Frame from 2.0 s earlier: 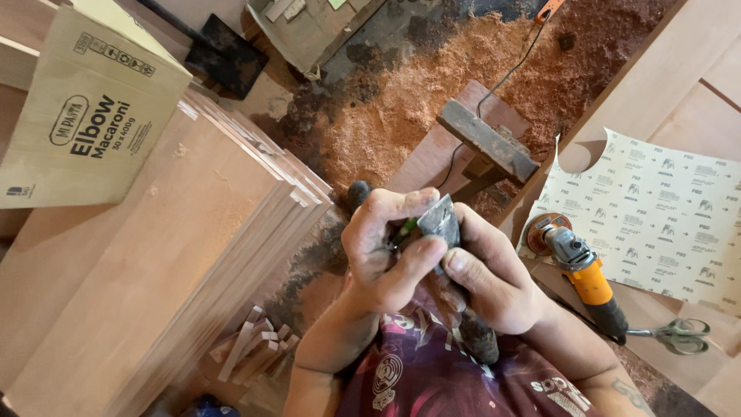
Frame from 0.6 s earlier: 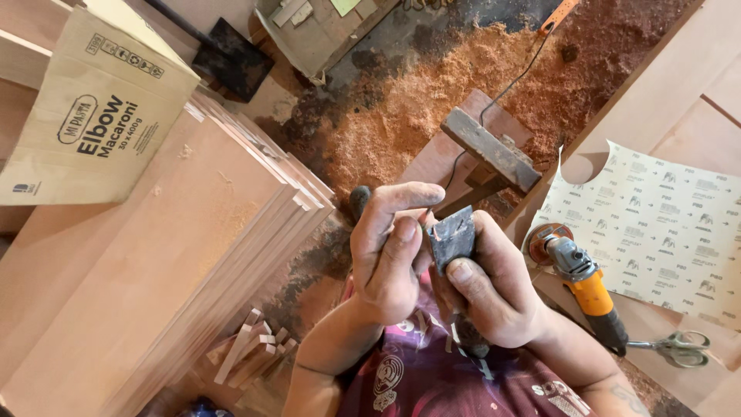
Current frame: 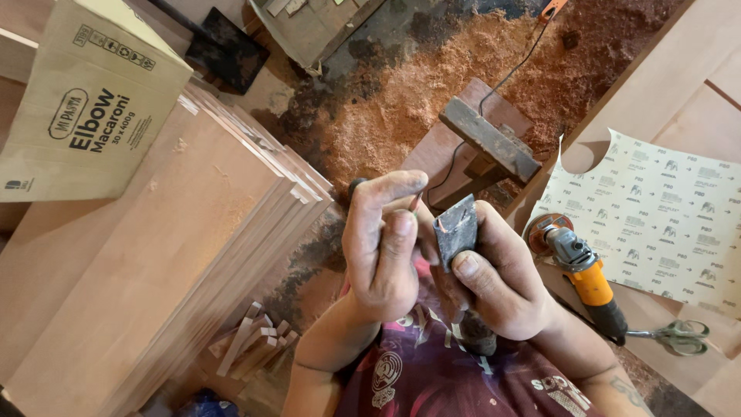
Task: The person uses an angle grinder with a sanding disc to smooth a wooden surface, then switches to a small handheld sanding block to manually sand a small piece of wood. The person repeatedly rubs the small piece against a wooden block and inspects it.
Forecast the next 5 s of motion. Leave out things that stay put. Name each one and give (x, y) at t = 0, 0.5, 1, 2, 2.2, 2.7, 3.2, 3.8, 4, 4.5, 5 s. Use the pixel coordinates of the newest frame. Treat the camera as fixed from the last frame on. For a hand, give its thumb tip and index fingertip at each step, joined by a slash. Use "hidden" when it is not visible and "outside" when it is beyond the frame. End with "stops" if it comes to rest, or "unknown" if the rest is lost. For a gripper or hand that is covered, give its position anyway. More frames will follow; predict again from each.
metal chisel with dark handle: (456, 241) (445, 252) (451, 252) (450, 257) (447, 257) (442, 249) (461, 236) (446, 246) (442, 248) (442, 251) (449, 253)
short green pencil: (412, 210) (410, 238) (409, 243) (407, 253) hidden hidden hidden (424, 219) (424, 220) (406, 248) (415, 244)
left hand: (401, 211)/(416, 182) (417, 257)/(434, 202) (428, 243)/(439, 212) (434, 251)/(436, 213) (429, 252)/(431, 220) (417, 246)/(419, 225) (414, 243)/(426, 223) (404, 222)/(422, 193) (409, 222)/(431, 208) (425, 256)/(437, 201) (440, 258)/(439, 196)
right hand: (462, 254)/(445, 245) (462, 262)/(424, 243) (464, 267)/(434, 246) (462, 267)/(428, 252) (459, 272)/(431, 256) (443, 269)/(432, 258) (465, 250)/(449, 236) (456, 260)/(438, 250) (450, 262)/(431, 254) (454, 265)/(427, 251) (466, 265)/(424, 248)

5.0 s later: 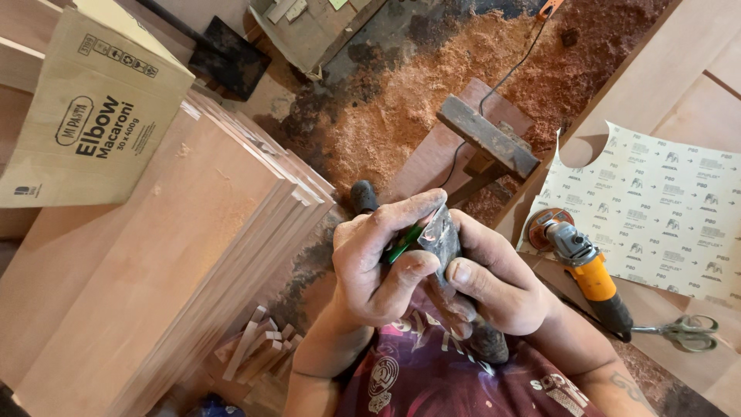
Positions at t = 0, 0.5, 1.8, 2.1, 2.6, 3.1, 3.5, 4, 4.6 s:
metal chisel with dark handle: (442, 250) (442, 253) (436, 250) (434, 255) (434, 256) (433, 266) (472, 239) (436, 248) (430, 257)
short green pencil: (406, 242) (414, 234) hidden hidden hidden hidden hidden (406, 226) hidden
left hand: (431, 255)/(429, 193) (403, 233)/(421, 202) (401, 244)/(413, 221) (396, 249)/(408, 230) (396, 252)/(406, 234) (395, 264)/(407, 241) (390, 268)/(408, 244) (392, 230)/(411, 210) (393, 246)/(408, 230)
right hand: (459, 262)/(417, 246) (458, 263)/(421, 254) (437, 271)/(427, 257) (435, 275)/(424, 261) (434, 277)/(426, 263) (439, 285)/(430, 274) (470, 268)/(456, 249) (448, 265)/(423, 250) (442, 274)/(417, 263)

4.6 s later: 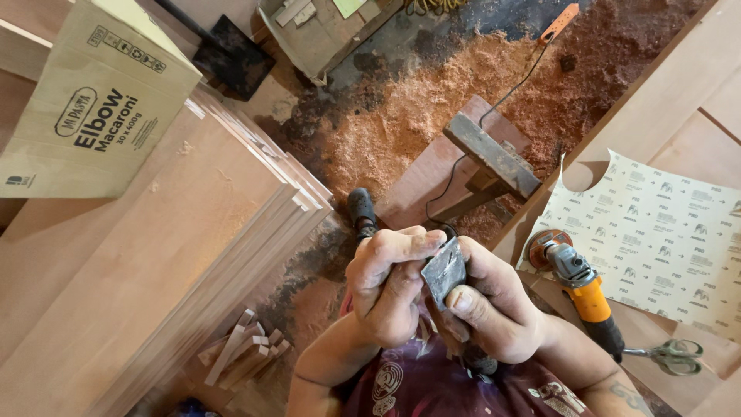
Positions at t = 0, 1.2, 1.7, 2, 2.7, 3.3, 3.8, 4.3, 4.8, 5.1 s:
metal chisel with dark handle: (446, 276) (463, 270) (485, 259) (459, 274) (478, 264) (466, 277) (462, 276) (527, 246) (454, 272) (455, 276)
short green pencil: hidden (443, 248) (431, 253) (442, 252) (439, 263) hidden hidden hidden hidden hidden
left hand: (413, 262)/(429, 248) (426, 240)/(459, 228) (418, 245)/(452, 228) (427, 247)/(458, 233) (429, 253)/(458, 226) (439, 255)/(464, 234) (430, 261)/(462, 239) (421, 254)/(453, 241) (423, 253)/(443, 233) (424, 259)/(443, 245)
right hand: (458, 294)/(431, 280) (478, 282)/(441, 273) (489, 277)/(468, 262) (470, 291)/(442, 279) (492, 279)/(458, 265) (489, 290)/(442, 268) (476, 296)/(451, 280) (514, 274)/(493, 261) (468, 289)/(437, 274) (470, 294)/(440, 282)

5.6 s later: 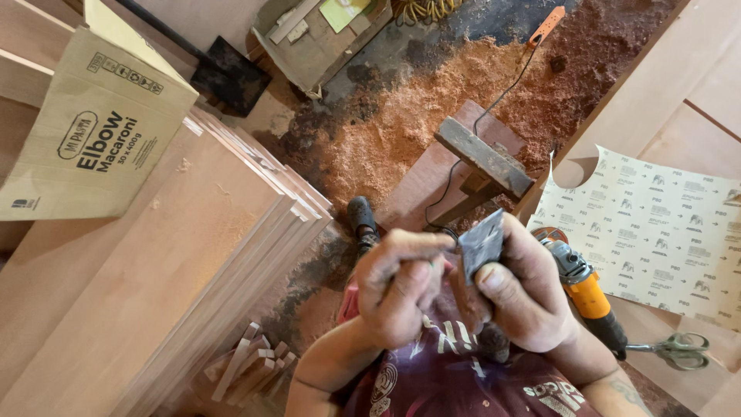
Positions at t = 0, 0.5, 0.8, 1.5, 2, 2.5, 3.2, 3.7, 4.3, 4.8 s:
metal chisel with dark handle: (480, 251) (450, 271) (464, 266) (456, 267) (452, 272) (484, 248) (453, 272) (482, 254) (479, 259) (435, 242)
short green pencil: hidden hidden hidden (435, 247) (430, 249) (425, 252) (428, 251) (431, 251) (433, 255) (397, 207)
left hand: (417, 259)/(443, 244) (420, 254)/(439, 235) (427, 263)/(451, 246) (418, 245)/(443, 226) (418, 249)/(448, 235) (411, 248)/(438, 216) (420, 255)/(442, 238) (415, 248)/(442, 225) (427, 262)/(439, 247) (394, 206)/(407, 194)
right hand: (482, 279)/(460, 265) (466, 286)/(435, 275) (480, 282)/(454, 271) (468, 283)/(438, 268) (467, 285)/(432, 274) (492, 266)/(469, 259) (468, 287)/(434, 266) (489, 265)/(470, 256) (487, 272)/(465, 259) (442, 259)/(430, 236)

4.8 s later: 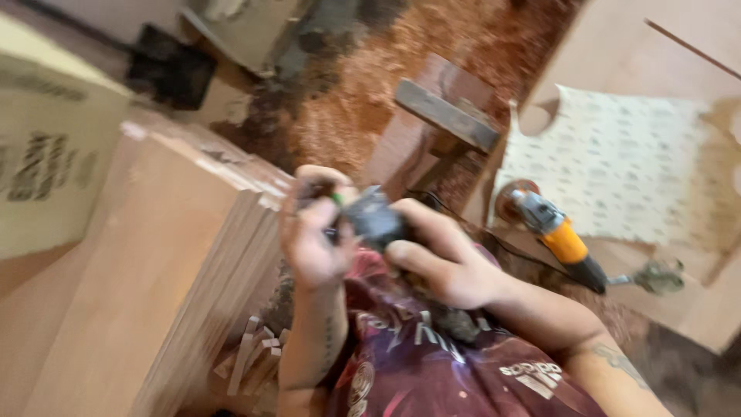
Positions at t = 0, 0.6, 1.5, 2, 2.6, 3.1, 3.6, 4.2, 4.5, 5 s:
metal chisel with dark handle: (384, 232) (447, 261) (446, 166) (435, 157) (431, 149) (432, 150) (441, 162) (433, 145) stops
short green pencil: (337, 205) (379, 216) (432, 151) stops
left hand: (334, 205)/(344, 189) (378, 217)/(384, 205) (430, 150)/(429, 158) (428, 154)/(428, 161) (428, 150)/(428, 156) (428, 153)/(427, 159) stops
right hand: (394, 248)/(378, 226) (433, 244)/(427, 211) (446, 160)/(458, 142) (438, 158)/(443, 143) (432, 156)/(440, 142) (430, 158)/(441, 142) (441, 153)/(449, 144) (436, 147)/(444, 134) stops

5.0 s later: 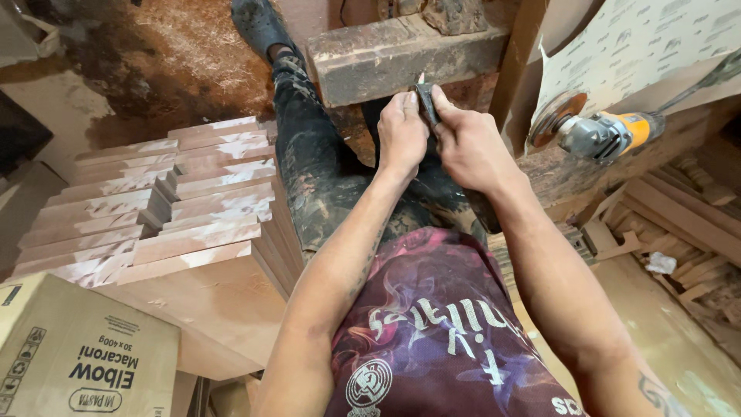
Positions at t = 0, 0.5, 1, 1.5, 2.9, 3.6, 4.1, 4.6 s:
metal chisel with dark handle: (432, 118) (424, 113) (420, 113) (444, 138) (443, 131) (426, 119) (423, 116) (448, 140)
right hand: (438, 126)/(433, 85) (432, 128)/(432, 85) (430, 115)/(426, 77) (436, 129)/(438, 84) (436, 111)/(430, 71) (433, 127)/(432, 86) (428, 123)/(433, 83) (438, 111)/(434, 72)

